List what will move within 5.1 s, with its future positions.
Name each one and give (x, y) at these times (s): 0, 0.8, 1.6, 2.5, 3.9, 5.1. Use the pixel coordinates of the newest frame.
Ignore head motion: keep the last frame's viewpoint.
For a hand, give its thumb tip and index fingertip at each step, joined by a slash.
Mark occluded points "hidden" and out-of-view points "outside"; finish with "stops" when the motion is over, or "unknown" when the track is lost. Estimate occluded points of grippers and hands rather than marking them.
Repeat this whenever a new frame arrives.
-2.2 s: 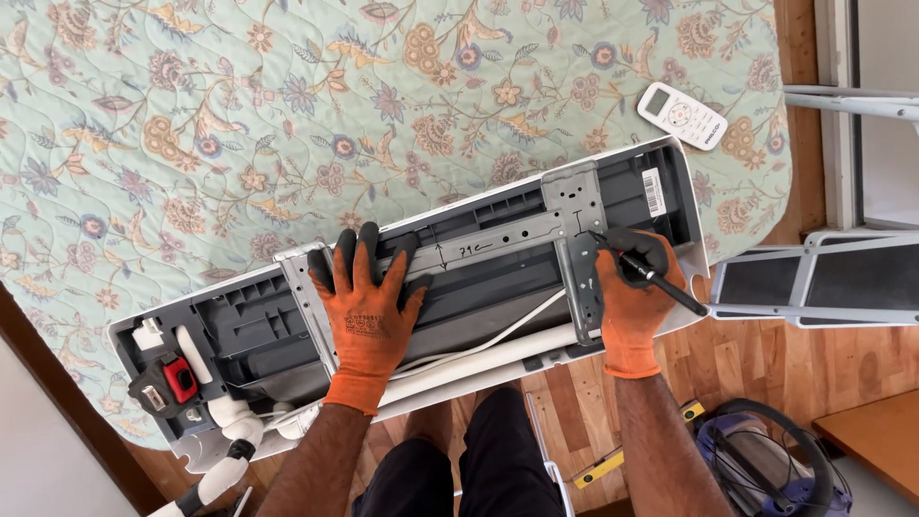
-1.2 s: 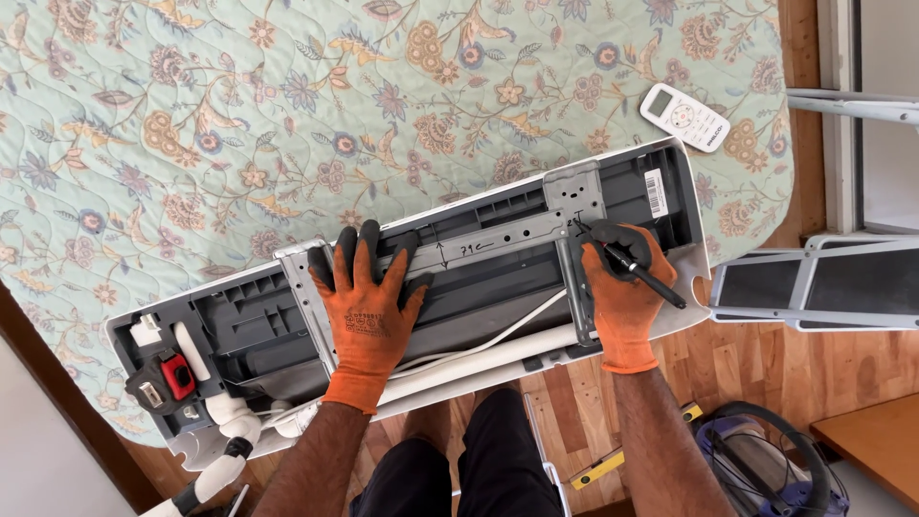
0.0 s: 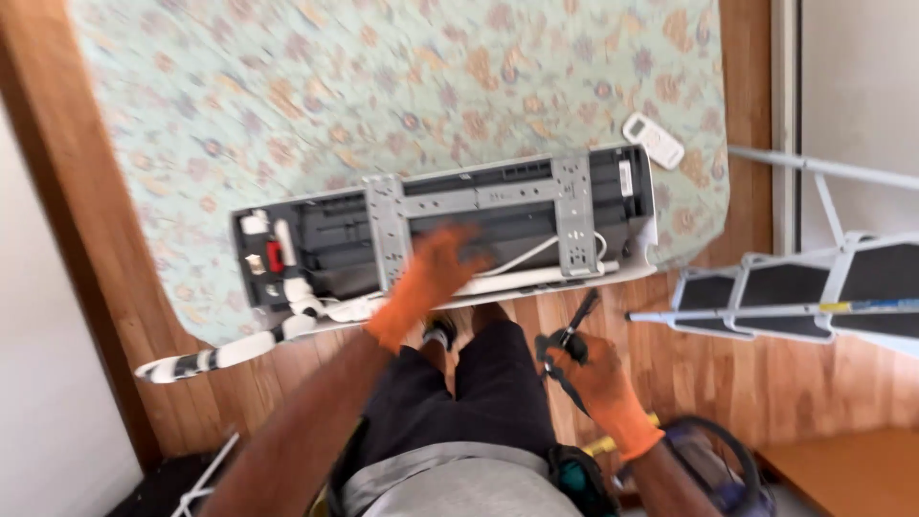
black marker pen with red band: (572, 327) (381, 410) (324, 436) outside outside (220, 508)
left hand: (485, 252)/(482, 222) (333, 407)/(342, 381) (272, 474)/(280, 440) outside outside (293, 511)/(300, 482)
right hand: (551, 343)/(551, 347) (405, 415)/(407, 389) (376, 424)/(368, 392) (248, 495)/(242, 483) (347, 465)/(360, 443) (240, 496)/(230, 486)

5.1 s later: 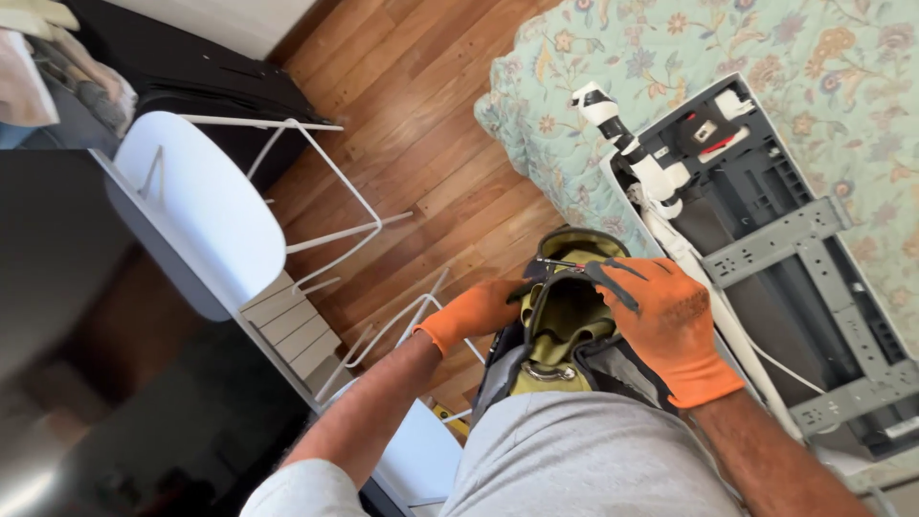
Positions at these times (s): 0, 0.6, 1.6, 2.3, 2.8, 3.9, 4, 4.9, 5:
black marker pen with red band: (566, 266) hidden (537, 292) (548, 288) (554, 282) (551, 285) (545, 288) (560, 284) (558, 284)
left hand: (523, 306)/(528, 291) (478, 261)/(481, 243) (473, 303)/(473, 280) (481, 329)/(504, 319) (482, 318)/(492, 283) (563, 303)/(549, 302) (559, 311)/(549, 310) (462, 375)/(468, 378) (459, 392)/(465, 383)
right hand: (602, 285)/(604, 270) (578, 337)/(571, 309) (602, 308)/(598, 298) (609, 307)/(605, 289) (614, 278)/(616, 294) (595, 288)/(616, 311) (594, 289)/(610, 309) (607, 285)/(626, 299) (608, 280)/(629, 302)

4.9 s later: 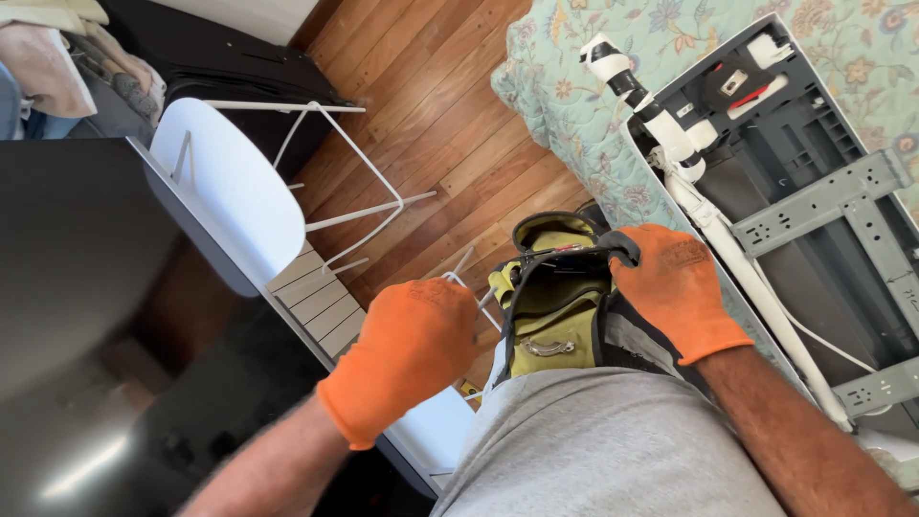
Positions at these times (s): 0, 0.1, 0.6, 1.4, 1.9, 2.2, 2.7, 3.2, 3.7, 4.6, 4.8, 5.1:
blue-handled screwdriver: hidden hidden hidden hidden hidden hidden hidden (562, 284) (630, 259) (498, 274) (514, 263) (524, 259)
thin red and black screwdriver: hidden hidden hidden hidden hidden hidden hidden (584, 280) (663, 254) (523, 248) (536, 241) (548, 240)
silver metal driver bits: hidden hidden hidden hidden hidden hidden hidden hidden hidden (543, 269) (558, 259) (567, 253)
left hand: (453, 338)/(460, 341) (449, 354)/(457, 346) (505, 316)/(487, 321) (576, 262)/(568, 263) (581, 271)/(576, 271) (583, 267)/(578, 269) (597, 275)/(589, 278) (557, 308)/(541, 305) (633, 282)/(634, 248) (523, 291)/(525, 282) (542, 285)/(533, 287) (544, 274)/(545, 274)
right hand: (613, 250)/(632, 264) (613, 244)/(634, 267) (609, 250)/(620, 255) (599, 251)/(618, 275) (598, 260)/(602, 242) (596, 266)/(603, 240) (597, 258)/(601, 237) (636, 249)/(628, 233) (695, 265)/(685, 250) (555, 285)/(543, 258) (571, 273)/(564, 274) (570, 267)/(559, 269)

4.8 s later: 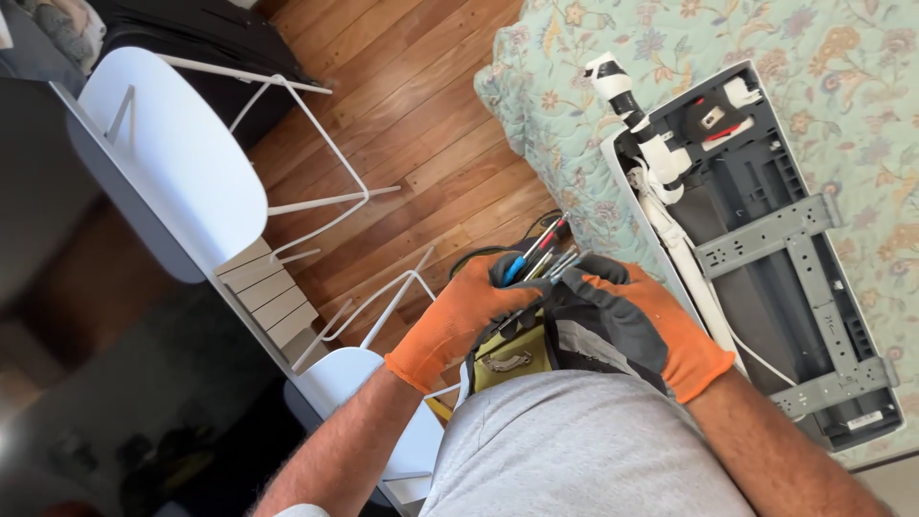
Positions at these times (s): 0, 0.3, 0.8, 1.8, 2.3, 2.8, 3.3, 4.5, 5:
blue-handled screwdriver: (517, 266) (523, 262) (456, 218) (458, 270) (465, 246) (471, 240) (457, 223) (456, 265) (456, 264)
thin red and black screwdriver: (541, 246) (550, 245) (477, 196) (476, 228) (476, 238) (484, 232) (468, 205) hidden hidden
silver metal driver bits: (561, 266) (570, 260) (643, 231) (519, 332) (503, 315) hidden hidden hidden hidden
left hand: (545, 290)/(533, 291) (544, 279)/(541, 280) (473, 237)/(476, 241) (468, 282)/(468, 295) (481, 256)/(477, 266) (485, 254)/(481, 263) (480, 239)/(481, 242) (476, 276)/(474, 285) (469, 270)/(474, 278)
right hand: (574, 280)/(565, 281) (575, 274)/(560, 275) (663, 204)/(652, 199) (558, 353)/(569, 347) (523, 355)/(509, 300) (551, 309)/(559, 252) (558, 237)/(549, 223) (548, 255)/(541, 247) (550, 269)/(538, 275)

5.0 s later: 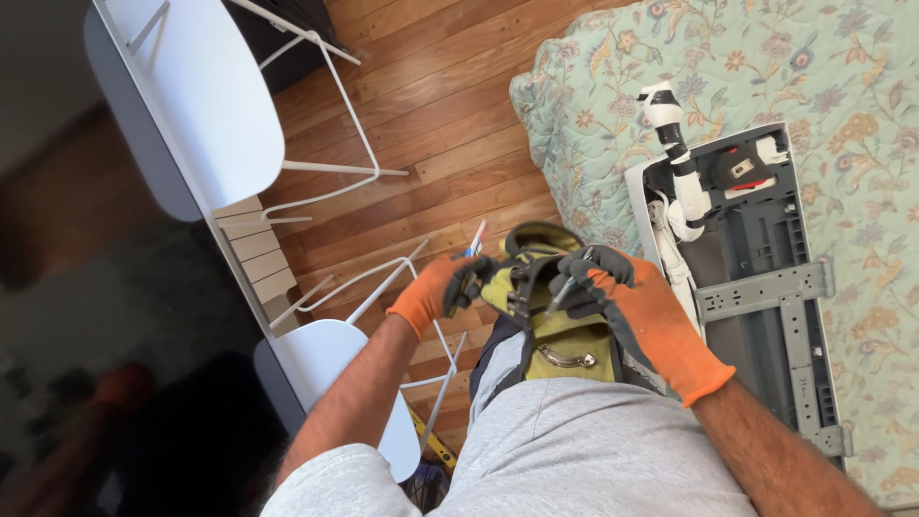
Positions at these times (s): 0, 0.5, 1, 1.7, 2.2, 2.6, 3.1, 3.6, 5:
blue-handled screwdriver: (471, 251) (475, 214) (487, 206) (489, 209) (485, 209) (484, 209) (486, 211) (480, 216) (570, 267)
thin red and black screwdriver: hidden (486, 197) (500, 189) (502, 191) (497, 191) (497, 190) (500, 192) (494, 199) (596, 254)
silver metal socket bit: (561, 293) (545, 311) (545, 302) (549, 305) (540, 300) (540, 302) (542, 302) hidden hidden
left hand: (483, 259)/(486, 269) (489, 223)/(491, 230) (503, 214)/(494, 223) (507, 218)/(498, 229) (502, 218)/(493, 228) (506, 220)/(492, 232) (504, 218)/(493, 232) (497, 221)/(493, 234) (584, 278)/(571, 265)
right hand: (581, 269)/(565, 273) (563, 337)/(568, 324) (543, 322)/(573, 317) (565, 329)/(557, 304) (558, 341)/(546, 321) (563, 338)/(551, 329) (573, 332)/(550, 318) (590, 310)/(576, 292) (625, 265)/(624, 253)

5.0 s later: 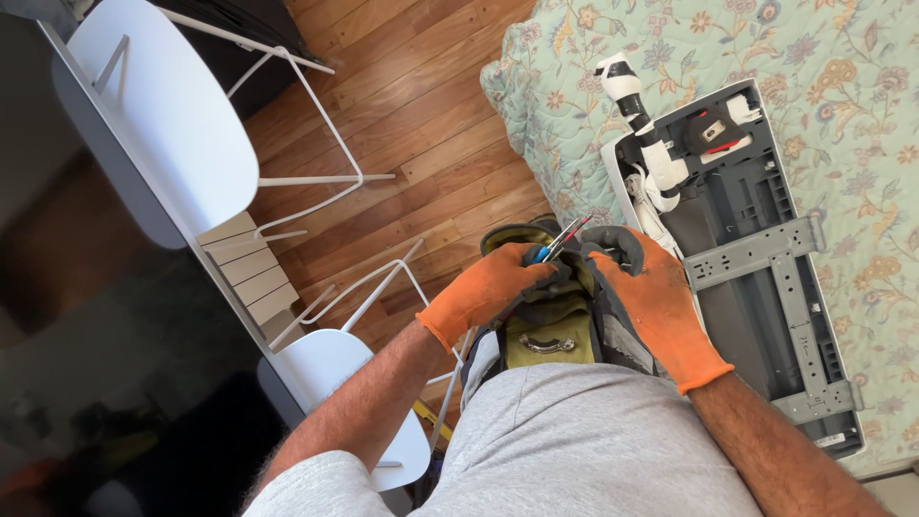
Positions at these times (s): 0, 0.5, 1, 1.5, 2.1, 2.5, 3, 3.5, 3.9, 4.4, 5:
blue-handled screwdriver: (543, 253) (524, 228) (534, 236) (551, 247) (474, 220) (467, 266) (452, 219) (463, 207) (470, 202) (482, 195) (517, 201)
thin red and black screwdriver: (567, 237) (546, 209) (558, 221) (584, 234) (640, 234) (539, 287) (538, 291) hidden hidden hidden hidden
left hand: (555, 263)/(545, 250) (550, 243)/(547, 239) (553, 257)/(556, 256) (568, 252)/(571, 250) (480, 235)/(491, 245) (474, 270)/(483, 276) (460, 226)/(473, 236) (472, 214)/(476, 225) (481, 210)/(484, 223) (488, 202)/(496, 216) (527, 216)/(525, 224)
right hand: (593, 245)/(594, 232) (613, 242)/(611, 227) (605, 235)/(592, 226) (588, 235)/(580, 223) (644, 223)/(621, 222) (585, 320)/(568, 290) (558, 316)/(569, 311) (534, 305)/(547, 263) (562, 314)/(572, 299) (637, 230)/(615, 220) (576, 206)/(575, 197)

